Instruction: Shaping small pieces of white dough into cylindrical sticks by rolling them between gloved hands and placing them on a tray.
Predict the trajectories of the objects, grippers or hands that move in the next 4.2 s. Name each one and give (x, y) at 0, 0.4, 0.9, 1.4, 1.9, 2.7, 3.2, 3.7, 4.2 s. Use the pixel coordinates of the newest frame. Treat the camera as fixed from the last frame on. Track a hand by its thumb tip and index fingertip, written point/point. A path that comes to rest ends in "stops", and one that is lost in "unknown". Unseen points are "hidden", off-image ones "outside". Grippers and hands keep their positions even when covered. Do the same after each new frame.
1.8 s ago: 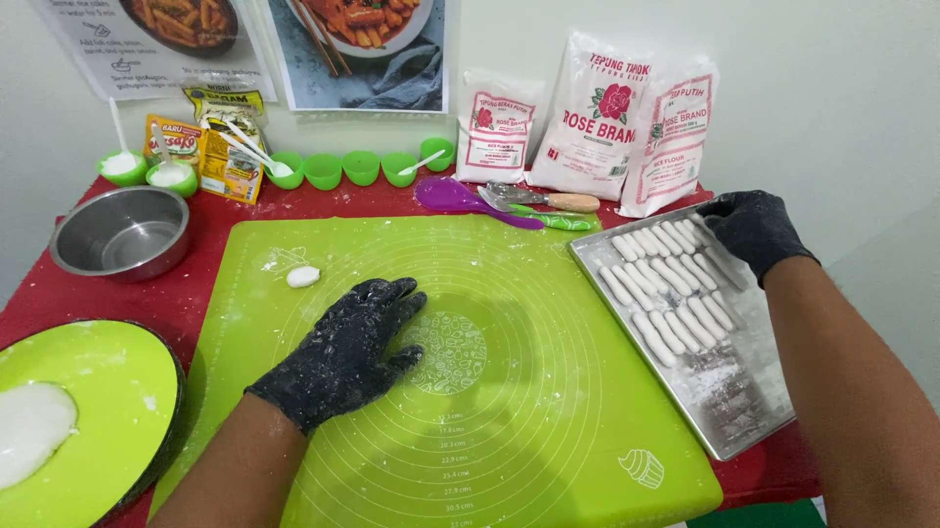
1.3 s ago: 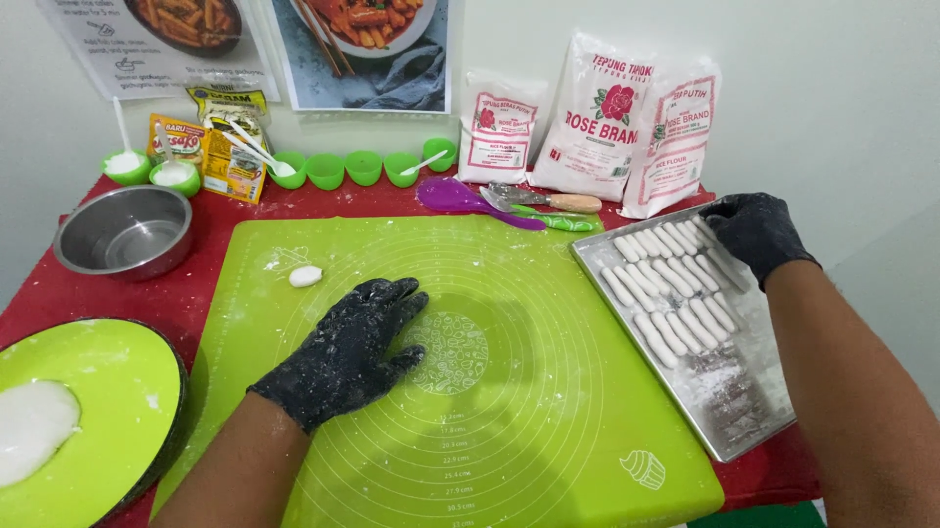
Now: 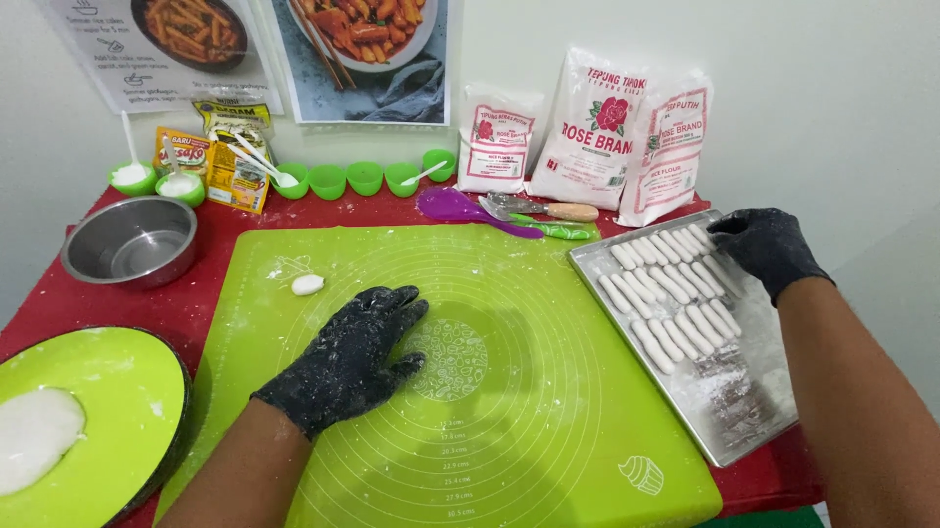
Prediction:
small white dough lump: (307, 285) (307, 285) (307, 285) hidden hidden hidden (374, 267) stops
left hand: (420, 359)/(426, 307) (422, 354)/(426, 302) (387, 298)/(378, 220) (382, 292)/(369, 216) (307, 266)/(293, 215) (365, 277)/(354, 222) (380, 270)/(376, 251) (381, 272)/(375, 246) (378, 270)/(380, 259)
right hand: (721, 244)/(713, 229) (601, 251)/(596, 232) (344, 287)/(346, 287) (369, 275)/(366, 271) (412, 255)/(395, 240) (369, 292)/(366, 259) (374, 284)/(372, 256) (384, 277)/(381, 252) (381, 279)/(378, 261)

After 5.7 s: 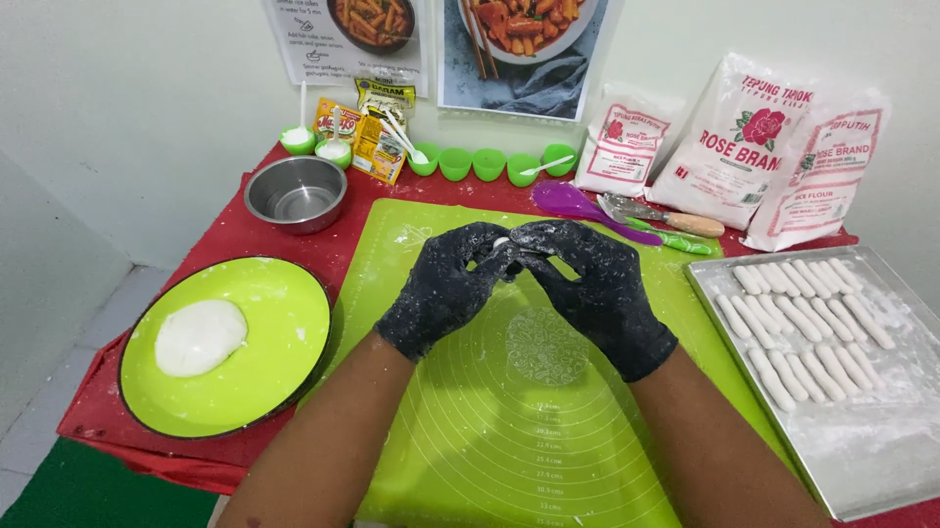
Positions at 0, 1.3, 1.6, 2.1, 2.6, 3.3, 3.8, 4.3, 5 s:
small white dough lump: (501, 242) (500, 241) (496, 233) (435, 241) (430, 243) (422, 247) stops
short white dough piece: hidden hidden (541, 249) (528, 235) (520, 245) (522, 258) hidden hidden (524, 255)
left hand: (512, 245)/(516, 240) (513, 248)/(514, 246) (502, 236)/(508, 236) (435, 242)/(434, 223) (439, 236)/(435, 202) (502, 243)/(519, 238) (516, 258)/(516, 238) (521, 265)/(520, 237) (526, 253)/(518, 216)
right hand: (520, 256)/(526, 237) (519, 258)/(524, 240) (522, 249)/(529, 231) (518, 249)/(526, 216) (514, 252)/(516, 228) (509, 263)/(509, 233) (493, 279)/(494, 243) (495, 272)/(504, 236) (517, 260)/(521, 237)

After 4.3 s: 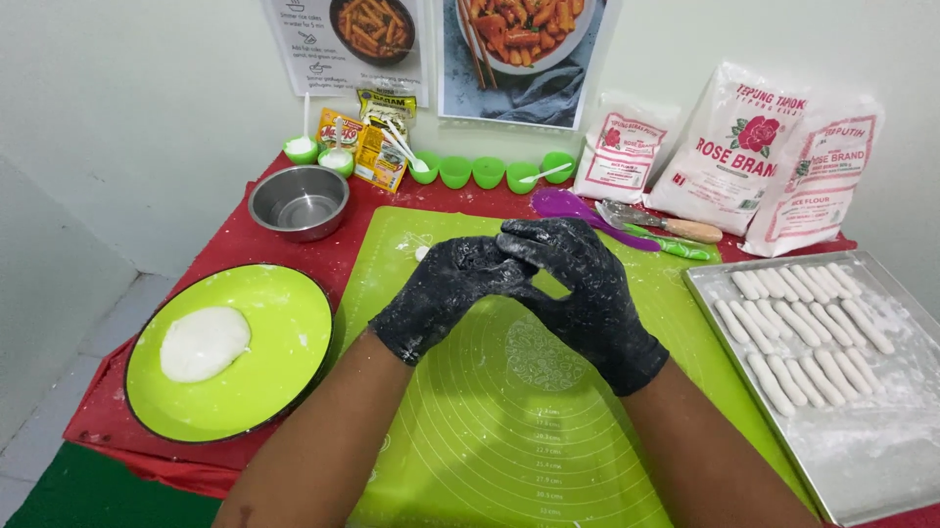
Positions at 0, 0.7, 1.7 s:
left hand: (519, 271)/(518, 243) (523, 258)/(515, 222) (514, 256)/(511, 224)
right hand: (492, 278)/(501, 242) (514, 266)/(518, 243) (501, 263)/(502, 235)

